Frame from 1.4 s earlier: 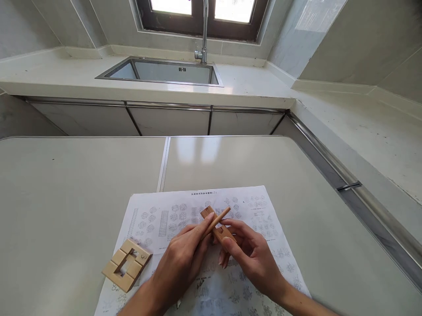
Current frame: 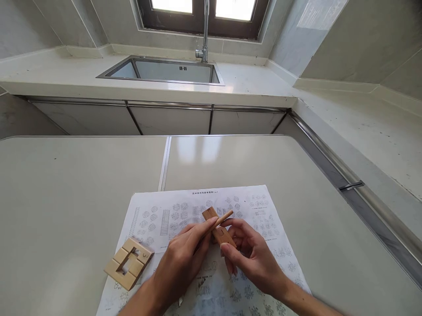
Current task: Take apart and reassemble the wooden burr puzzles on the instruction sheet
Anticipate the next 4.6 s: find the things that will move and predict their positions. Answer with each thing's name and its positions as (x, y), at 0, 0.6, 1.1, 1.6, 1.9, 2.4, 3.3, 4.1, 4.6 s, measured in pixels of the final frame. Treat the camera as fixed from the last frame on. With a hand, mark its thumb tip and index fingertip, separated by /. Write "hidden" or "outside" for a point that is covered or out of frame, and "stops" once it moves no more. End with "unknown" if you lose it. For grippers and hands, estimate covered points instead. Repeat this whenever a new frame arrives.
dark wooden slat burr puzzle: (218, 225) (204, 214) (194, 215) (202, 220) (210, 232) (215, 242) (216, 244) stops
dark slotted wooden puzzle piece: hidden (209, 239) (221, 231) (236, 238) (242, 237) (243, 251) (242, 252) (241, 247) (232, 255)
left hand: (206, 237)/(219, 220) (196, 217)/(202, 204) (189, 217)/(198, 208) (195, 221)/(205, 223) (206, 230)/(213, 236) (211, 238)/(215, 246) (212, 242)/(216, 250) (211, 237)/(213, 247) (213, 237)/(217, 248)
right hand: (222, 244)/(219, 229) (220, 241)/(214, 226) (228, 230)/(227, 232) (245, 217)/(237, 225) (251, 215)/(246, 228) (247, 226)/(241, 235) (244, 224)/(237, 232) (245, 223)/(237, 230) (239, 232)/(234, 236)

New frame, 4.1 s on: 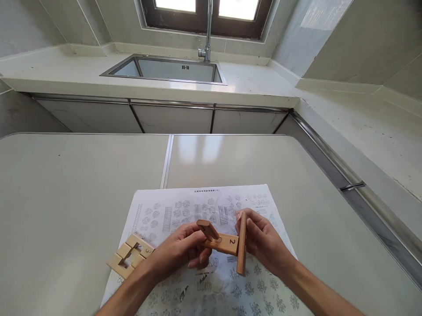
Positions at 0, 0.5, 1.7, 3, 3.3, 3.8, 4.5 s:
dark wooden slat burr puzzle: (216, 240) (217, 241) (224, 259) (257, 189) (263, 185) stops
dark slotted wooden puzzle piece: (242, 243) (234, 251) hidden hidden hidden hidden hidden
left hand: (213, 233)/(215, 243) (215, 234)/(218, 244) (226, 271)/(230, 249) (211, 226)/(221, 217) (213, 228)/(222, 221) (223, 241)/(227, 233) (146, 271)/(131, 243)
right hand: (246, 220)/(239, 227) (240, 228)/(235, 233) (229, 247)/(228, 243) (271, 187)/(269, 190) (276, 184)/(276, 188) (277, 183)/(276, 186) (290, 188)/(296, 188)

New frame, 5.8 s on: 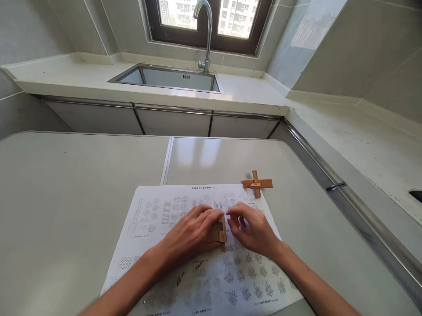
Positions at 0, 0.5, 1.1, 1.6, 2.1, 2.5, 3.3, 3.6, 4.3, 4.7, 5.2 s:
light wooden block burr puzzle: (214, 231) (213, 229) (214, 226) (215, 233) (216, 233) (213, 231) (214, 230) (205, 219) (215, 228) (224, 244) (217, 234)
left hand: (219, 241)/(226, 214) (209, 249)/(209, 214) (209, 243)/(205, 212) (212, 240)/(213, 221) (220, 249)/(222, 228) (220, 256)/(212, 218) (219, 256)/(213, 218) (213, 239)/(202, 208) (219, 249)/(213, 215) (221, 264)/(226, 228) (222, 253)/(218, 217)
right hand: (231, 220)/(228, 218) (221, 243)/(218, 213) (224, 237)/(224, 206) (214, 256)/(217, 224) (214, 254)/(219, 225) (221, 230)/(216, 221) (222, 226)/(219, 221) (218, 230)/(218, 211) (230, 233)/(222, 216) (231, 248)/(222, 225) (225, 228)/(227, 242)

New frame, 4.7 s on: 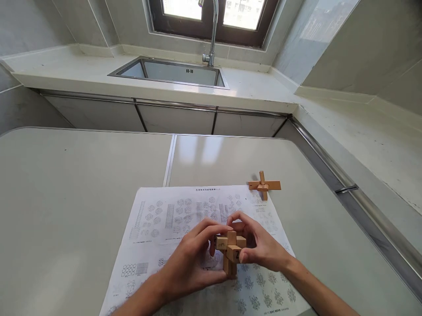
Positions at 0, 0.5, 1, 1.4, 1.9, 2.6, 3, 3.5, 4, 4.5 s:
light wooden block burr puzzle: (231, 250) (223, 239) (240, 198) (247, 194) stops
left hand: (228, 271)/(234, 233) (230, 260)/(225, 222) (222, 240)/(214, 212) (222, 237)/(216, 218) (220, 236)/(218, 222) (219, 232)/(221, 233) (220, 232)/(221, 235) (219, 231)/(219, 239) (218, 232)/(215, 243) (212, 231)/(211, 243)
right hand: (241, 258)/(229, 230) (233, 234)/(234, 248) (245, 200)/(240, 214) (251, 196)/(248, 204) (243, 202)/(238, 208) (236, 208)/(236, 215) stops

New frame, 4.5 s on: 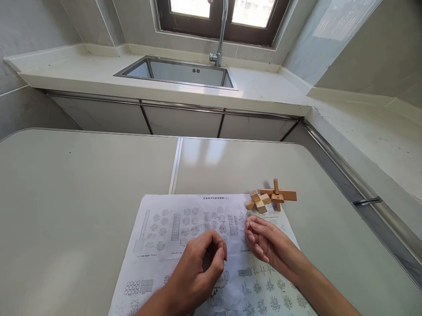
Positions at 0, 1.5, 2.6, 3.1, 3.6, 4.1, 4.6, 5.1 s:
dark wooden slat burr puzzle: (278, 196) (278, 196) (278, 196) (276, 194) (285, 190) (228, 256) (230, 259) (228, 255)
left hand: (224, 249)/(223, 262) (224, 248)/(222, 264) (229, 249)/(223, 263) (230, 250)/(222, 263) (230, 249)/(223, 263) (234, 288)/(231, 225) (246, 313)/(234, 230) (245, 303)/(231, 226)
right hand: (249, 222)/(249, 229) (250, 222)/(249, 229) (284, 198)/(284, 216) (280, 197)/(276, 213) (290, 210)/(285, 227) (245, 270)/(250, 287) (240, 264)/(242, 274) (239, 263)/(236, 267)

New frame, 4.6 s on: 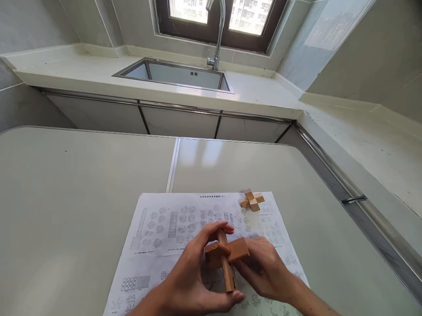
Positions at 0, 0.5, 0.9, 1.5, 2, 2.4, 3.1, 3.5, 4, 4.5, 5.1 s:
dark wooden slat burr puzzle: (226, 255) (224, 250) (224, 249) (224, 251) (224, 253) (222, 248) (222, 247) (224, 246) (225, 248) (204, 226) (211, 232)
dark slotted wooden puzzle piece: hidden hidden hidden hidden hidden hidden hidden hidden hidden (232, 241) (223, 252)
left hand: (240, 303)/(230, 226) (239, 294)/(226, 221) (232, 284)/(230, 223) (232, 290)/(231, 225) (232, 295)/(229, 226) (236, 284)/(227, 224) (234, 282)/(224, 222) (243, 282)/(227, 224) (245, 284)/(228, 225) (205, 225)/(204, 207) (214, 242)/(211, 210)
right hand: (235, 259)/(237, 268) (234, 257)/(231, 262) (235, 264)/(240, 272) (234, 262)/(235, 273) (237, 259)/(237, 269) (236, 256)/(233, 263) (233, 251)/(229, 254) (224, 264)/(239, 226) (227, 262)/(240, 227) (228, 261)/(235, 216) (227, 269)/(223, 223)

